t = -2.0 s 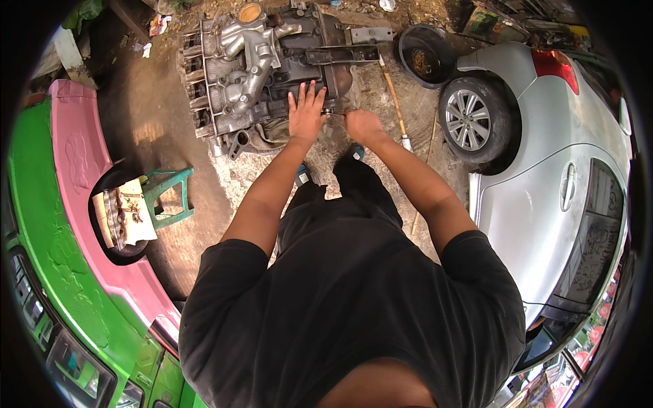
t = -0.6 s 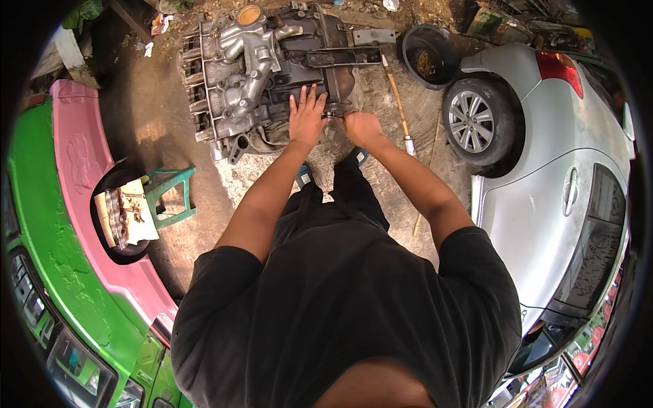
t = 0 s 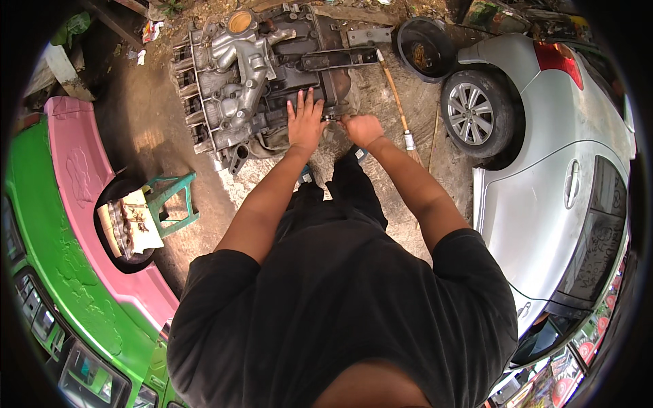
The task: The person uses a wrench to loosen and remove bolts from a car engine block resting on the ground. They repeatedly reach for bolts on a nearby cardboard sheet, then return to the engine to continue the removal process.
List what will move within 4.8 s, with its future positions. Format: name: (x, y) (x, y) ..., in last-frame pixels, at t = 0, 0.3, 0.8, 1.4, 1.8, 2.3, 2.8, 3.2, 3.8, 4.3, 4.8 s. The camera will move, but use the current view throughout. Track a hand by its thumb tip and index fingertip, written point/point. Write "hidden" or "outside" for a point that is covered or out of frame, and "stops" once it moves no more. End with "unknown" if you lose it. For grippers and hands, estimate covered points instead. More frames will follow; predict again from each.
small metal wrench: (335, 118) (333, 122) (334, 123) (335, 118) (335, 120) (328, 126) (328, 128) (318, 128) (320, 130) (323, 121) (323, 119)
left hand: (327, 123)/(320, 100) (325, 124)/(319, 101) (324, 125)/(319, 101) (325, 122)/(320, 99) (324, 122)/(319, 99) (319, 124)/(315, 101) (318, 127)/(314, 101) (301, 126)/(311, 101) (286, 145)/(300, 129) (268, 153)/(282, 137) (271, 157)/(282, 135)
right hand: (340, 124)/(347, 124) (337, 128)/(342, 128) (338, 127)/(344, 129) (346, 126)/(348, 124) (344, 126)/(346, 125) (332, 133)/(335, 135) (327, 132)/(325, 131) (318, 130)/(316, 132) (322, 129)/(313, 131) (323, 122)/(309, 123) (321, 119)/(311, 123)

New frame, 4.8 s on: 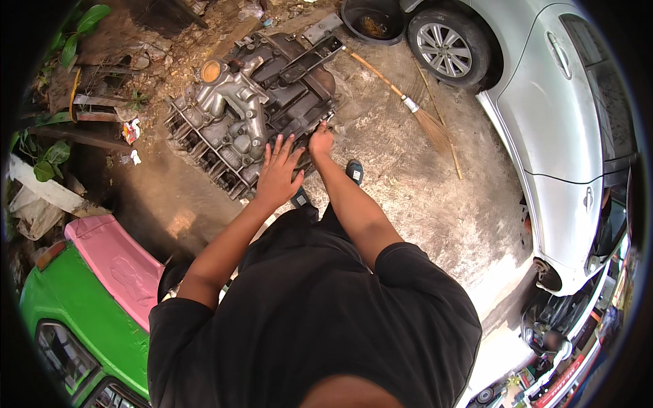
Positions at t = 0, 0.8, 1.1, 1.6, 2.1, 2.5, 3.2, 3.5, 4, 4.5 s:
small metal wrench: (326, 120) (332, 124) (332, 125) (333, 124) (337, 132) (308, 160) (221, 293) (204, 287) (211, 289) (216, 290)
left hand: (301, 172)/(301, 148) (300, 175)/(306, 146) (301, 177)/(308, 146) (297, 174)/(300, 143) (275, 206)/(259, 190) (267, 269)/(244, 265) (259, 340)/(247, 343) (257, 336)/(246, 339) (232, 315)/(226, 317) (239, 316)/(234, 319)
right hand: (325, 121)/(319, 130) (324, 132)/(318, 136) (326, 131)/(321, 135) (323, 134)/(316, 137) (342, 139)/(342, 143) (308, 165)/(308, 163) (229, 292)/(230, 294) (211, 292)/(213, 286) (214, 288)/(212, 285) (215, 287)/(214, 286)

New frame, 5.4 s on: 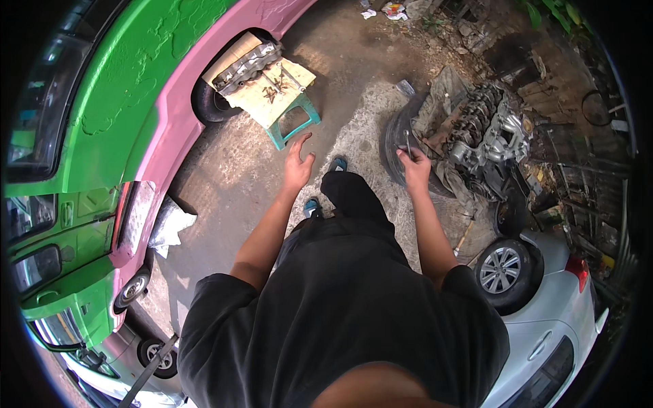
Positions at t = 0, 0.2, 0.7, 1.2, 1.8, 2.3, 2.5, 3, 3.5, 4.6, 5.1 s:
small metal wrench: (408, 144) (437, 180) (484, 220) (480, 200) (351, 121) (277, 84) (273, 91) (264, 92) (331, 106) (477, 202) (474, 198)
left hand: (309, 154)/(305, 135) (345, 160)/(347, 140) (439, 189)/(446, 174) (414, 173)/(416, 156) (290, 152)/(282, 139) (244, 121)/(240, 114) (244, 118)/(239, 111) (246, 127)/(241, 121) (269, 132)/(260, 122) (482, 178)/(489, 175) (475, 177)/(484, 175)
right hand: (395, 148)/(396, 146) (427, 181)/(427, 179) (476, 220)/(475, 218) (469, 202)/(470, 200) (343, 131)/(344, 129) (277, 94)/(280, 91) (276, 94)/(277, 91) (272, 93)/(269, 91) (327, 113)/(328, 109) (474, 194)/(472, 195) (473, 190)/(470, 192)

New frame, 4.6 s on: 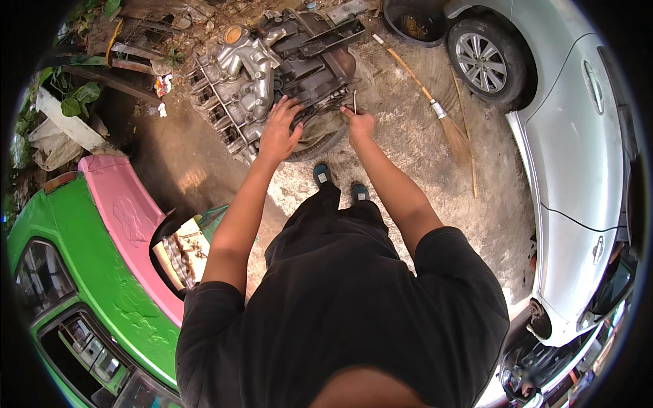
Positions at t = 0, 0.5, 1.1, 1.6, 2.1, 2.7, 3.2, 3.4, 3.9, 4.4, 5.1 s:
left hand: (299, 123)/(301, 106) (296, 134)/(299, 116) (298, 135)/(300, 115) (298, 135)/(300, 115) (299, 134)/(300, 113) (299, 134)/(301, 112) (300, 134)/(302, 112) (302, 134)/(303, 112) (302, 132)/(304, 108) (303, 137)/(305, 109) unknown

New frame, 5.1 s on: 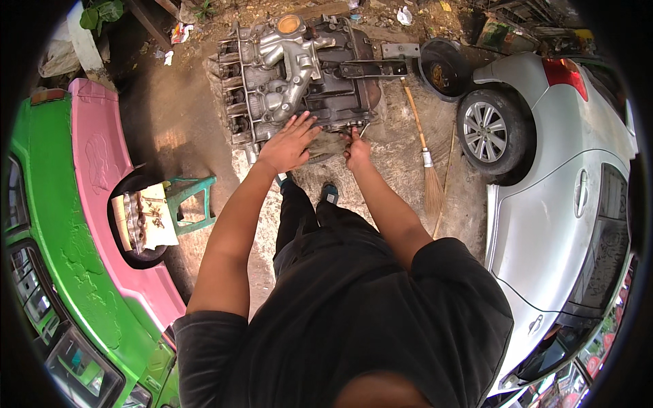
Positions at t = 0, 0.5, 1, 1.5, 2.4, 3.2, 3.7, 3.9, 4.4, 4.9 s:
small metal wrench: (363, 132) (365, 128) (363, 132) (362, 133) (363, 134) (352, 139) (354, 127) stops
right hand: (352, 126)/(350, 132) (348, 126)/(350, 127) (348, 125)/(347, 127) (351, 123)/(345, 128) (350, 125)/(348, 133) (360, 143)/(362, 144) (360, 132)/(366, 133) stops

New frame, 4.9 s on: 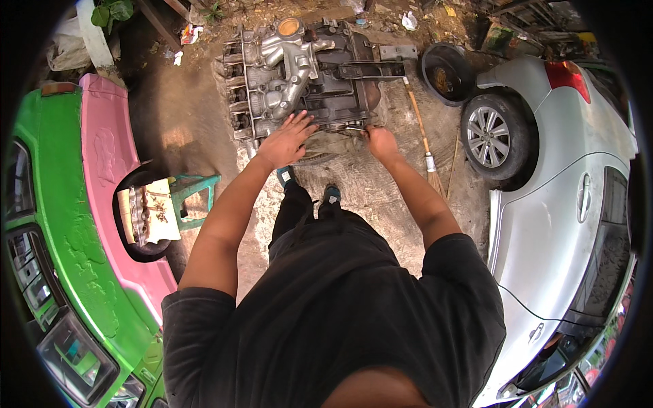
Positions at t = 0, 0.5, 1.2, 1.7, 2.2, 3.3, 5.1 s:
small metal wrench: (357, 130) (352, 133) (359, 134) (360, 145) (347, 142) (346, 140) (355, 132)
left hand: (302, 147)/(315, 124) (297, 155)/(310, 132) (298, 152)/(311, 129) (301, 146)/(309, 122) (303, 152)/(311, 127) (304, 151)/(316, 133) (301, 183)/(282, 166)
right hand: (364, 134)/(368, 132) (345, 137)/(349, 135) (366, 144)/(368, 144) (365, 148)/(368, 150) (344, 151)/(347, 145) (339, 141)/(343, 144) (367, 132)/(362, 129)

